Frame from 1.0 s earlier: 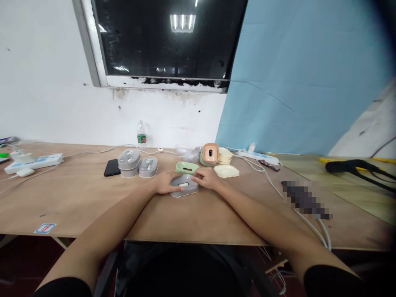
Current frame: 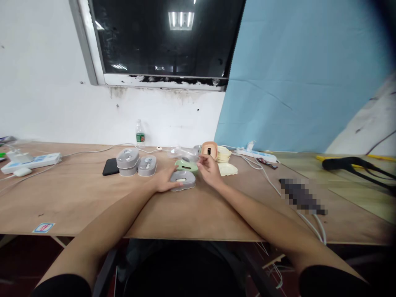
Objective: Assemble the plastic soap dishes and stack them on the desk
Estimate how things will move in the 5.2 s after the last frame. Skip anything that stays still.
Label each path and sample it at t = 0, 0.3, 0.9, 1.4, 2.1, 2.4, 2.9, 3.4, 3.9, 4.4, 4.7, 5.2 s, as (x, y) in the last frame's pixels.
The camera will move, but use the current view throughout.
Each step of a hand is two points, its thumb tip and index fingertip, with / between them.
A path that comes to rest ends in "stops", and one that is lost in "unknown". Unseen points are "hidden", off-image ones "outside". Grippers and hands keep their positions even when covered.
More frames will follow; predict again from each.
gray soap dish body: (183, 179) (181, 180) (182, 180) (182, 181) (182, 178) (174, 160) (150, 161) stops
clear soap dish lid: (187, 156) (186, 163) (183, 176) (183, 177) (183, 174) (174, 157) (151, 156) stops
gray soap dish with clear lid: (127, 158) (127, 158) (127, 158) (127, 158) (127, 158) (127, 158) (119, 157) (114, 162) (112, 151) (131, 155) (134, 153) (129, 157)
left hand: (181, 184)/(179, 165) (176, 168)/(171, 156) (179, 173)/(175, 169) (179, 177)/(179, 169) (176, 190)/(180, 167) (168, 171)/(168, 151) (155, 159)/(150, 152) (117, 151)/(106, 148) (117, 155)/(102, 150) (134, 155)/(126, 151) (145, 160)/(140, 149) (149, 162)/(149, 154)
right hand: (198, 162)/(198, 155) (198, 163)/(197, 157) (192, 171)/(190, 170) (192, 173)/(189, 169) (191, 175)/(189, 168) (192, 174)/(190, 164) (190, 177)/(189, 174) stops

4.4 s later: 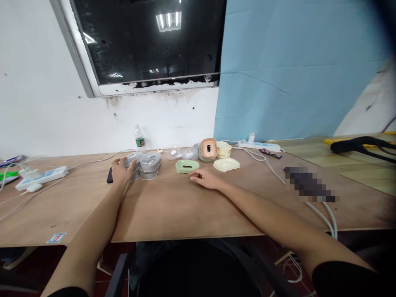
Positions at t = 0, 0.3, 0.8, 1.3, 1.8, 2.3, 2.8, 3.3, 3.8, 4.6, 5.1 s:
green soap dish body: (187, 166) (187, 166) (187, 166) (188, 166) (182, 170) (181, 170) (185, 162) (188, 168) (190, 175) (177, 178) (187, 177)
cream soap dish base: (226, 164) (226, 164) (226, 164) (223, 165) (221, 165) (209, 174) (204, 176) (191, 180) (192, 182) hidden hidden
left hand: (134, 161)/(126, 158) (145, 165)/(140, 154) (149, 166)/(148, 158) (187, 182)/(188, 171) (181, 176)/(181, 172) (181, 176)/(177, 169) (181, 169)/(179, 164) (184, 174)/(181, 168) (188, 183)/(184, 172) (175, 188)/(169, 174) (186, 187)/(183, 170)
right hand: (191, 178)/(190, 177) (191, 178)/(190, 177) (192, 176)/(190, 175) (214, 158)/(214, 159) (218, 161)/(218, 163) (204, 167)/(207, 168) (205, 167)/(209, 165) (203, 168)/(198, 163) (197, 171)/(197, 171) (180, 154)/(178, 152) (178, 158)/(177, 156)

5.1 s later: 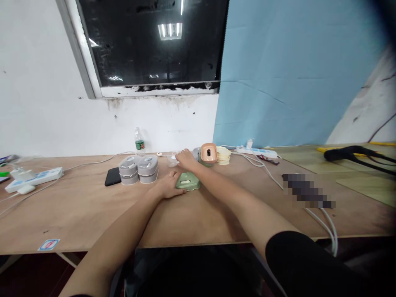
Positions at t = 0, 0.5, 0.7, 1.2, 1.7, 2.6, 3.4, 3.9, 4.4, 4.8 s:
green soap dish body: (187, 181) (187, 181) (187, 181) (186, 183) (186, 182) (132, 150) (129, 160) stops
clear soap dish lid: (180, 157) (188, 161) (187, 171) (186, 178) (186, 178) (130, 148) (128, 157) stops
left hand: (186, 193)/(184, 174) (187, 186)/(174, 161) (186, 181)/(181, 164) (185, 190)/(181, 170) (184, 191)/(181, 172) (139, 157)/(122, 147) (130, 156)/(113, 150) (187, 190)/(187, 184) (183, 188)/(182, 183) (183, 189)/(182, 183)
right hand: (179, 163)/(177, 160) (202, 156)/(201, 162) (197, 164)/(201, 172) (193, 171)/(200, 181) (193, 174)/(200, 183) (191, 175)/(198, 183) (196, 169)/(201, 177) (225, 156)/(223, 161) (224, 159)/(227, 152) (226, 159)/(229, 157)

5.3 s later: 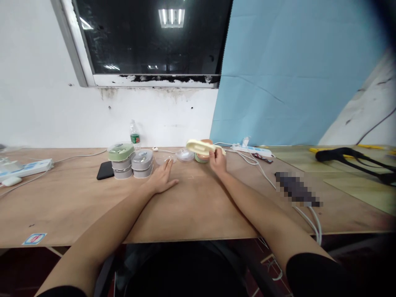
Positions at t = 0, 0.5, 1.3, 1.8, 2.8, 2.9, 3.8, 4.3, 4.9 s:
cream soap dish base: (201, 148) (176, 170) (179, 175) (178, 175) (178, 181) (178, 183) hidden hidden hidden
peach soap dish body: (206, 142) (206, 142) (206, 149) (205, 141) (178, 173) (178, 174) (179, 175) stops
clear soap dish lid: (166, 158) (166, 158) (166, 158) (166, 158) (166, 158) (166, 158) (166, 158) (170, 165) (182, 161)
left hand: (178, 180)/(173, 159) (178, 176)/(178, 171) (177, 182)/(175, 173) (177, 182)/(175, 168) (168, 170)/(168, 165) (166, 171)/(170, 166) (170, 165)/(170, 169) (171, 168)/(169, 172) (176, 173)/(176, 167)
right hand: (211, 152)/(211, 153) (185, 171)/(191, 175) (199, 157)/(199, 150) (204, 154)/(205, 149) (185, 166)/(186, 172) (185, 167)/(188, 174) (186, 168)/(189, 173) (186, 167)/(188, 173) (190, 164)/(190, 153)

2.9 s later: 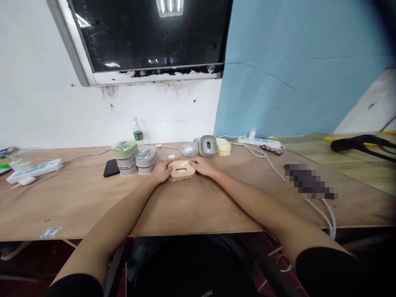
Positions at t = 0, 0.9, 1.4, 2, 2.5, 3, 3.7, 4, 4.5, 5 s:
peach soap dish body: (182, 169) (183, 170) (184, 172) (184, 172) (184, 172) (184, 172) (183, 172) (185, 173) (181, 165) (171, 161)
clear soap dish lid: (171, 155) (171, 155) (173, 160) (185, 156) (182, 153) (184, 159) (183, 165) (185, 167) (180, 160) (170, 156)
left hand: (171, 167)/(174, 161) (174, 161)/(174, 165) (175, 164)/(173, 168) (180, 168)/(180, 163) (176, 162)/(168, 146) (174, 161)/(171, 158) (175, 164)/(173, 165) (176, 165)/(174, 166) (183, 174)/(184, 165) (175, 170)/(177, 161)
right hand: (189, 162)/(192, 169) (190, 163)/(193, 168) (190, 163)/(192, 168) (194, 159)/(193, 148) (192, 159)/(192, 159) (193, 162)/(200, 168) (191, 167)/(202, 170) (191, 170)/(201, 170) (190, 165)/(195, 169) (191, 167)/(194, 169)

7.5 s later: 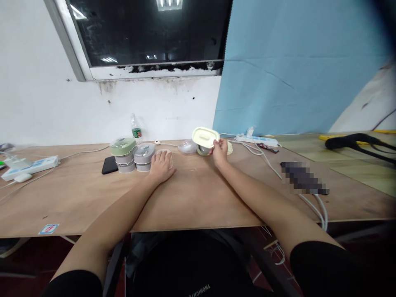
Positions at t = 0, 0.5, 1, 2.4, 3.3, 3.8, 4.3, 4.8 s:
cream soap dish base: (205, 138) (189, 170) (189, 170) (194, 179) hidden hidden hidden hidden
gray soap dish body: (204, 149) (204, 149) (206, 142) (193, 171) (192, 169) (195, 170) (197, 171) (199, 171)
clear soap dish lid: (186, 147) (186, 147) (186, 147) (186, 147) (186, 147) (189, 148) (189, 152) (189, 155)
left hand: (175, 168)/(172, 153) (183, 175)/(181, 173) (180, 174)/(182, 168) (183, 184)/(183, 168) (184, 182)/(183, 168) (183, 182)/(182, 167) (183, 174)/(176, 151) (182, 171)/(172, 150)
right hand: (215, 139)/(215, 138) (198, 152)/(199, 155) (206, 151)/(204, 149) (194, 158)/(200, 163) (193, 154)/(192, 146) (195, 153)/(194, 149) unknown

